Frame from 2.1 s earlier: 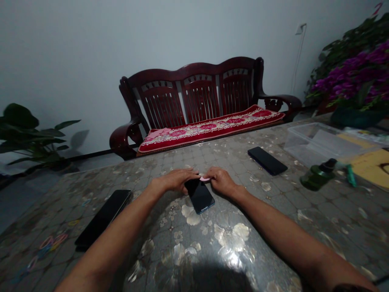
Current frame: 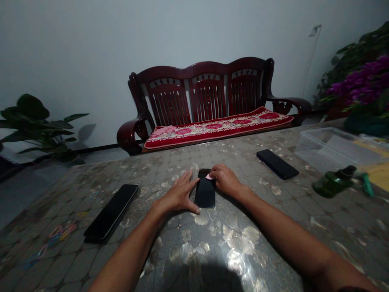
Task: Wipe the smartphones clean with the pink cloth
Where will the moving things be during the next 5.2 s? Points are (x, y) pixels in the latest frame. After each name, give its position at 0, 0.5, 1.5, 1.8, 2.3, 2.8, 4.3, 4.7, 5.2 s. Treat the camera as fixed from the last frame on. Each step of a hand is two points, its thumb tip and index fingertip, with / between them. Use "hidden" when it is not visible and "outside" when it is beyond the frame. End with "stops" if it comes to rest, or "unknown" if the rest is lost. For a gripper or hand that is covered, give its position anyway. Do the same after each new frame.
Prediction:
pink cloth: (210, 177) (209, 169) (203, 169) (203, 171) (206, 173) (201, 176) (196, 188) (199, 189) (201, 185)
left hand: (198, 215)/(199, 180) (196, 213)/(200, 179) (197, 211)/(199, 179) (197, 212)/(199, 179) (198, 175)/(205, 172) (195, 174)/(203, 175) (190, 180)/(199, 175) (187, 181)/(199, 176) (187, 182)/(198, 176)
right hand: (212, 176)/(209, 179) (212, 170)/(208, 171) (206, 170)/(205, 173) (206, 173)/(204, 175) (208, 175)/(205, 176) (203, 178)/(201, 180) (200, 190)/(196, 192) (204, 188)/(201, 192) (207, 187)/(200, 189)

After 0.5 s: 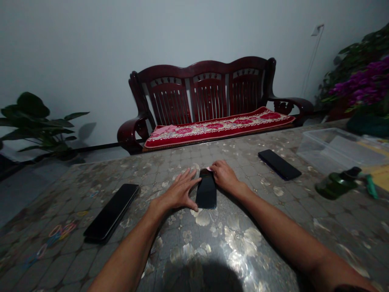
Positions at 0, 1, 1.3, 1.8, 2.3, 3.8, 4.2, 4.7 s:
pink cloth: (210, 170) (204, 169) (204, 171) (207, 173) (202, 176) (197, 188) (200, 189) (203, 185)
left hand: (197, 214)/(201, 179) (197, 212)/(200, 179) (198, 212)/(200, 179) (199, 176)/(206, 172) (196, 174)/(204, 175) (191, 180)/(200, 175) (188, 181)/(200, 176) (187, 182)/(199, 176)
right hand: (213, 170)/(209, 171) (207, 170)/(206, 173) (207, 173)/(205, 175) (209, 175)/(206, 176) (204, 178)/(202, 180) (201, 190)/(197, 192) (205, 188)/(202, 193) (208, 187)/(201, 190)

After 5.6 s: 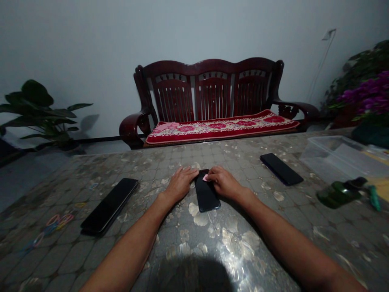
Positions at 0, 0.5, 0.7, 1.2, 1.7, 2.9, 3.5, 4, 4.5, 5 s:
pink cloth: (207, 178) (201, 193) (201, 206) (209, 207) (223, 195) (248, 187) stops
black smartphone: (206, 191) (205, 190) (205, 189) (206, 189) (210, 186) (207, 184) (201, 185) (210, 172) (274, 161) (276, 162)
left hand: (187, 179)/(200, 174) (188, 180)/(200, 174) (187, 179)/(199, 173) (186, 179)/(200, 173) (186, 179)/(200, 173) (201, 170)/(200, 172) (200, 173)/(190, 175) (192, 165)/(191, 167) (189, 175)/(190, 174) (189, 176)/(191, 175)
right hand: (210, 180)/(204, 182) (207, 197)/(200, 197) (209, 208)/(200, 209) (215, 207)/(207, 212) (228, 192)/(221, 198) (208, 200)/(210, 176) (205, 204)/(207, 177) (217, 189)/(218, 163) (274, 170)/(283, 152) (276, 170)/(286, 155)

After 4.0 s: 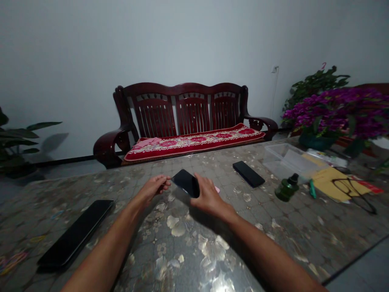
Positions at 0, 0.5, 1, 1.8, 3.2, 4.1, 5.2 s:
pink cloth: (218, 190) (218, 190) (218, 190) (218, 190) (187, 186) (194, 184) (215, 175)
black smartphone: (187, 183) (244, 168) (246, 169) (248, 171) stops
black smartphone with silver edge: (78, 232) (78, 232) (78, 232) (78, 232) (84, 229) (130, 207) (191, 201)
left hand: (170, 178)/(170, 181) (168, 188)/(170, 188) (168, 190)/(170, 189) (168, 190)/(171, 189) (108, 217)/(100, 205) (143, 193)/(144, 187) (198, 194)/(188, 182)
right hand: (194, 199)/(194, 174) (244, 175)/(249, 159) (245, 176)/(252, 162) (235, 176)/(234, 165) (195, 190)/(193, 184) (194, 189)/(192, 183) (203, 179)/(201, 176)

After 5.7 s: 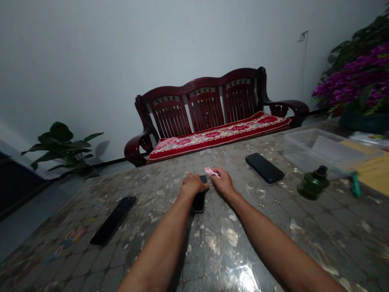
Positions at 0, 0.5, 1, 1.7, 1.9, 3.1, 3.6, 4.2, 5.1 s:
pink cloth: (211, 172) (212, 174) (203, 178) (204, 181) (202, 185) (204, 180) (208, 181) (208, 181) (204, 181)
black smartphone with silver edge: (198, 196) (196, 196) (193, 196) (191, 197) (190, 198) (192, 199) stops
left hand: (208, 186)/(196, 178) (201, 183)/(195, 180) (192, 189)/(194, 178) (193, 190)/(196, 179) (193, 191)/(196, 179) (194, 193)/(196, 181) (194, 194)/(195, 183) (194, 194)/(195, 183) (194, 201)/(195, 181)
right hand: (212, 175)/(209, 172) (212, 178)/(208, 172) (205, 180)/(199, 179) (206, 183)/(200, 183) (202, 186)/(198, 186) (204, 183)/(200, 183) (208, 179)/(207, 182) (207, 181)/(205, 179) (206, 182)/(199, 184)

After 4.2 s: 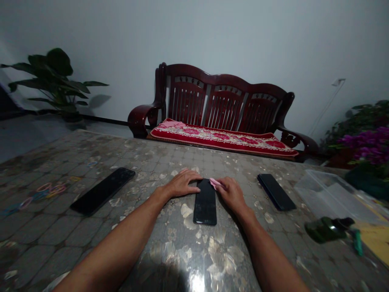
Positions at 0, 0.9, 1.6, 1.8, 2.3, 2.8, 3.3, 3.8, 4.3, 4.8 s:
pink cloth: (216, 184) (211, 182) (210, 179) (205, 182) (200, 188) (198, 202) (197, 208) (198, 208) (203, 205) (210, 193)
left hand: (199, 192)/(202, 180) (197, 200)/(202, 179) (195, 183)/(203, 180) (192, 181)/(203, 179) (190, 181)/(202, 179) stops
right hand: (218, 184)/(214, 181) (216, 185)/(207, 183) (215, 182)/(208, 181) (210, 185)/(203, 187) (205, 190)/(198, 192) (204, 204)/(196, 206) (202, 210)/(194, 211) (204, 210)/(196, 212) (208, 206)/(201, 208) (212, 193)/(208, 194)

